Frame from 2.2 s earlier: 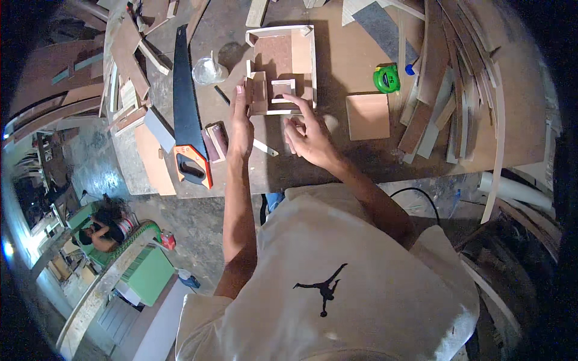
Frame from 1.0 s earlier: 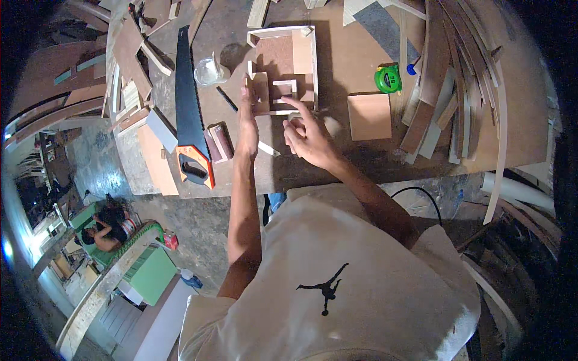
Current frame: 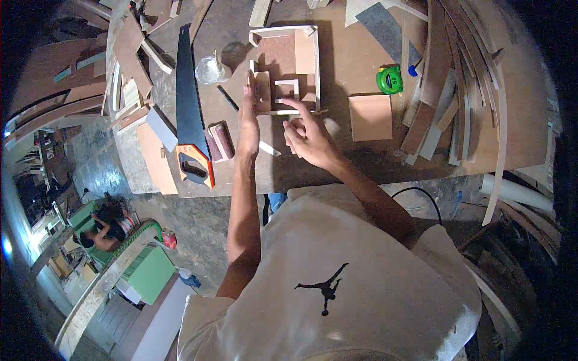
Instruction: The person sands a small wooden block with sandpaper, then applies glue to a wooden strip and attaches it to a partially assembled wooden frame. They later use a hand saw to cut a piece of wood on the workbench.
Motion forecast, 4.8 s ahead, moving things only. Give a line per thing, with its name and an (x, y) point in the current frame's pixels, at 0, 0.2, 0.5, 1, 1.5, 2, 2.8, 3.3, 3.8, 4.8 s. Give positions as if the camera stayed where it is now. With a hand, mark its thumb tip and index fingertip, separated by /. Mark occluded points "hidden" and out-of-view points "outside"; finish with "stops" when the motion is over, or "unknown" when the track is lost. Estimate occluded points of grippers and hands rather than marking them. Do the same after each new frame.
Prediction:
left hand: (248, 88)/(252, 75) (247, 90)/(254, 80) (247, 89)/(254, 81) (246, 90)/(252, 80) (247, 87)/(253, 73) (225, 115)/(238, 99) (221, 175)/(223, 169) (217, 173)/(224, 170) (203, 151)/(207, 146) (213, 169)/(221, 165)
right hand: (283, 129)/(282, 104) (284, 126)/(283, 102) (284, 126)/(283, 103) (285, 127)/(284, 105) (287, 128)/(285, 104) (280, 141)/(281, 136) (213, 189)/(212, 185) (244, 191)/(251, 188) (164, 217)/(165, 210) (177, 228)/(175, 226)

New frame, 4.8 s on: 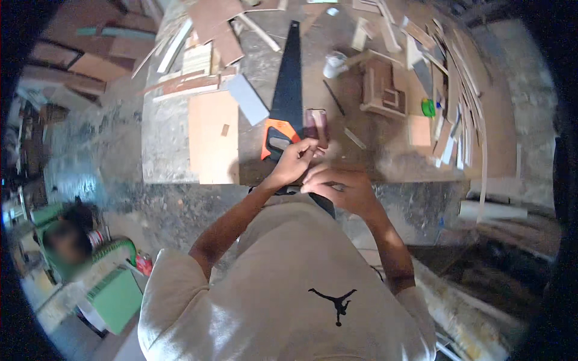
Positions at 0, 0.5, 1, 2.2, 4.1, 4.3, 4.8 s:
hand saw with orange handle: (287, 97) (287, 97) (287, 97) (287, 97) (290, 102) (299, 115) (313, 150)
small brown wood piece: (225, 130) (225, 130) (225, 130) (225, 130) (258, 151) (272, 151) (282, 155)
left hand: (313, 149)/(322, 146) (269, 126)/(276, 122) (231, 124)/(225, 115) (205, 103)/(199, 98) (258, 152)/(257, 145) (271, 157)/(274, 149) (283, 162)/(282, 157)
right hand: (309, 189)/(310, 185) (291, 151)/(293, 146) (282, 129)/(280, 129) (265, 117)/(268, 115) (285, 170)/(282, 145) (288, 185)/(293, 150) (311, 208)/(325, 193)

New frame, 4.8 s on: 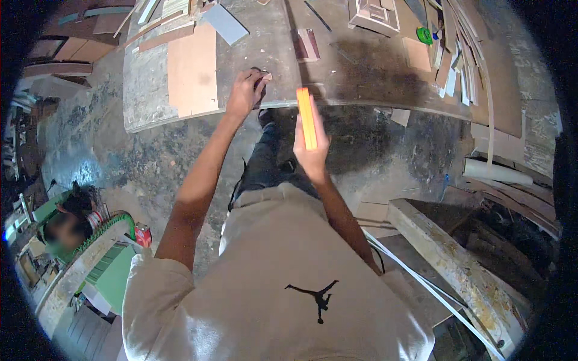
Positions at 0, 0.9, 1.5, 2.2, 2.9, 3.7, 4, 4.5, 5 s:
hand saw with orange handle: (297, 61) (278, 117) (281, 122) (277, 120) (276, 115) (276, 115) (275, 116) (276, 110) (279, 119)
left hand: (266, 81)/(265, 76) (266, 83)/(262, 76) (261, 77)/(259, 74) (258, 72)/(256, 71) (257, 75)/(257, 72) (257, 74)/(257, 72) (256, 72)/(255, 70) (259, 73)/(259, 70) (257, 71)/(254, 71)
right hand: (298, 119)/(313, 98) (284, 175)/(293, 160) (287, 179)/(297, 164) (286, 183)/(296, 167) (287, 185)/(296, 167) (287, 188)/(296, 169) (286, 188)/(296, 168) (288, 185)/(297, 164) (289, 189)/(298, 169)

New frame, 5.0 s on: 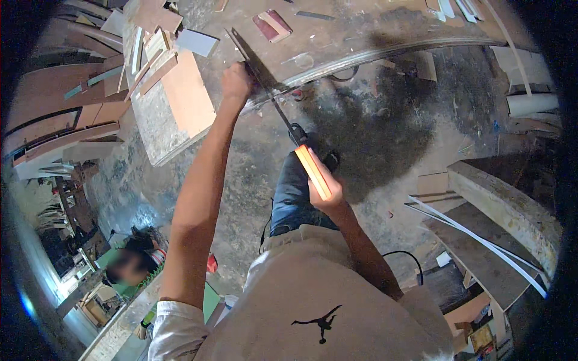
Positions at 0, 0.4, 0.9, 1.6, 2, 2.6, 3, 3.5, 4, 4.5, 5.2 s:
hand saw with orange handle: (276, 106) (274, 105) (273, 103) (270, 99) (279, 105) (285, 110) (295, 116) (301, 119) (288, 130) (297, 134) (304, 129)
small brown wood piece: hidden hidden (243, 75) (245, 75) (252, 76) (251, 76) (255, 72) (255, 71) (252, 78) (253, 75) (255, 73)
right hand: (310, 175)/(310, 150) (307, 171)/(308, 147) (309, 170)/(309, 146) (309, 162)/(305, 141) (317, 167)/(314, 144) (322, 171)/(321, 150) (328, 180)/(327, 159) (337, 180)/(336, 157) (325, 197)/(327, 174) (329, 201)/(333, 179) (341, 197)/(343, 173)

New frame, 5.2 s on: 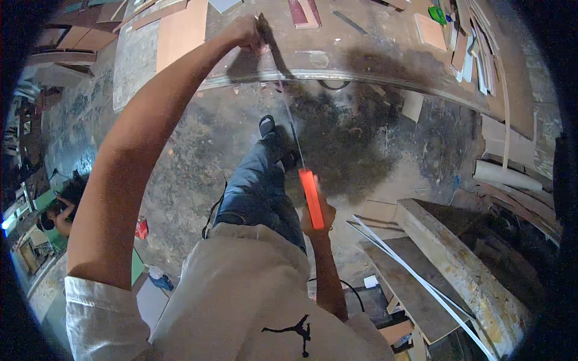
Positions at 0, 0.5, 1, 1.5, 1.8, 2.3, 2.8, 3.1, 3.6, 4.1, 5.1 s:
hand saw with orange handle: (292, 125) (290, 127) (286, 128) (289, 120) (296, 121) (294, 92) (282, 61) (276, 68) (286, 122) (274, 55) (275, 119)
left hand: (260, 46)/(255, 41) (262, 50)/(263, 48) (258, 51)/(256, 46) (264, 50)/(263, 44) (265, 48)/(260, 42) (266, 50)/(267, 49) (267, 46)/(266, 38) (259, 47)/(258, 36) (262, 49)/(261, 40) stops
right hand: (304, 204)/(315, 181) (297, 206)/(307, 185) (294, 206)/(304, 183) (296, 204)/(309, 179) (307, 202)/(316, 177) (301, 167)/(314, 143) (287, 132)/(297, 102) (280, 137)/(289, 109) (292, 200)/(302, 178) (277, 123)/(291, 91) (270, 189)/(280, 170)

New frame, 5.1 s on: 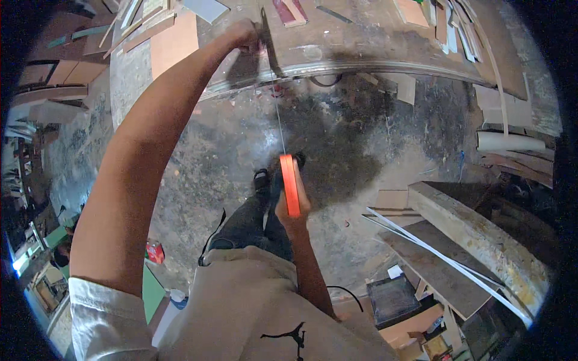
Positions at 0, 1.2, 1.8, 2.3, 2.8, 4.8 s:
hand saw with orange handle: (278, 116) (275, 123) (268, 54) (265, 57) (272, 114) (279, 133)
right hand: (285, 186)/(292, 165) (283, 197)/(290, 174) (272, 116)/(285, 87) (270, 117)/(282, 86) (276, 184)/(286, 159) (285, 199)/(293, 177)

